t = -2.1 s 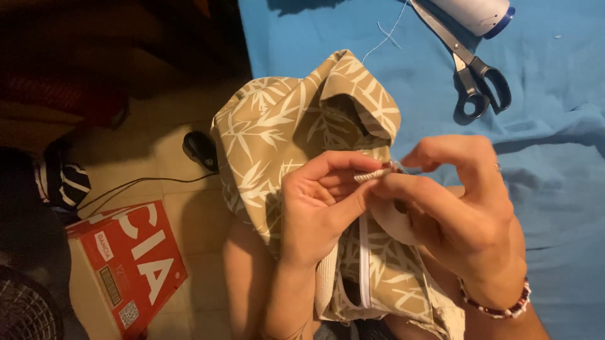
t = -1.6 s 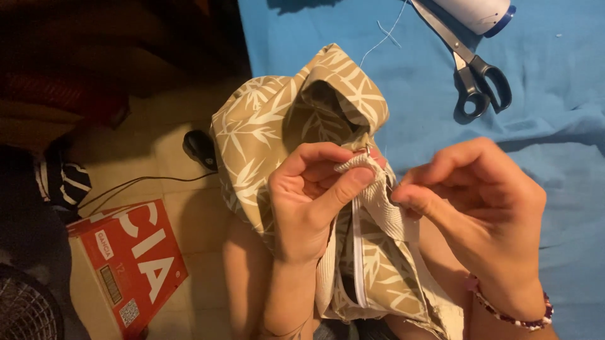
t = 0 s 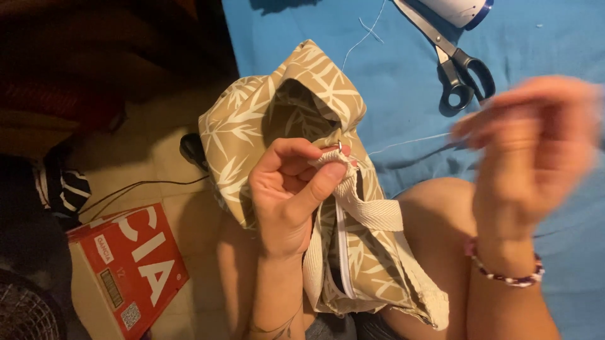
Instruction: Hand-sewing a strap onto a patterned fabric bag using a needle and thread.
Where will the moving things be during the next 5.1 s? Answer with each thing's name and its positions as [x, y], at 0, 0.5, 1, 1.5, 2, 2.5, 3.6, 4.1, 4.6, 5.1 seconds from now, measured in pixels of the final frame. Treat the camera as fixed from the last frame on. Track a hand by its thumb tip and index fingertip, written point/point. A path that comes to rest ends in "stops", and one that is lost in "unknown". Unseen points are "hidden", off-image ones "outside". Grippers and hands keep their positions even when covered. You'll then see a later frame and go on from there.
sewing needle with white thread: [456, 135] [365, 175] [375, 161] [377, 165] [379, 168] [381, 171] [372, 171] [373, 158] [406, 143] [379, 157]
left hand: [340, 170]/[319, 158] [343, 179]/[323, 165] [349, 180]/[328, 167] [370, 187]/[355, 163] [370, 183]/[354, 159] [358, 180]/[333, 158] [359, 188]/[319, 165] [360, 187]/[313, 165] [353, 175]/[301, 166] [350, 174]/[296, 164]
right hand: [524, 112]/[505, 110] [365, 172]/[378, 176] [397, 139]/[394, 154] [406, 146]/[406, 154] [425, 137]/[410, 134] [394, 152]/[400, 145] [379, 152]/[380, 175] [380, 155]/[378, 167] [379, 197]/[385, 193] [380, 176]/[420, 160]

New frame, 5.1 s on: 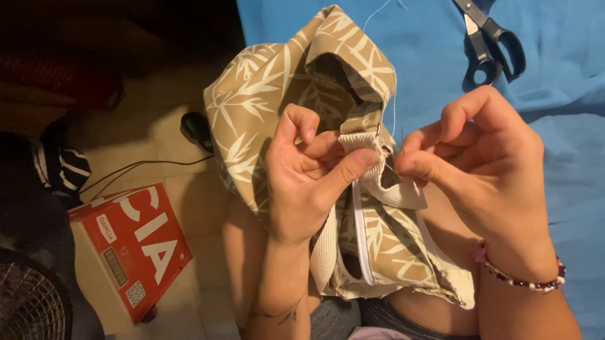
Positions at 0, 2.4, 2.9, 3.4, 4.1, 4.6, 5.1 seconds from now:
sewing needle with white thread: [403, 138] hidden hidden [411, 138] [435, 124] [453, 114] [388, 155]
left hand: [372, 156]/[311, 145] [349, 142]/[297, 150] [364, 150]/[313, 154] [368, 152]/[314, 155] [379, 158]/[330, 160] [380, 159]/[328, 157] [368, 161]/[318, 150]
right hand: [402, 159]/[450, 142] outside [395, 146]/[390, 125] [428, 129]/[420, 137] [470, 120]/[462, 127] [483, 101]/[465, 106] [416, 120]/[405, 149]

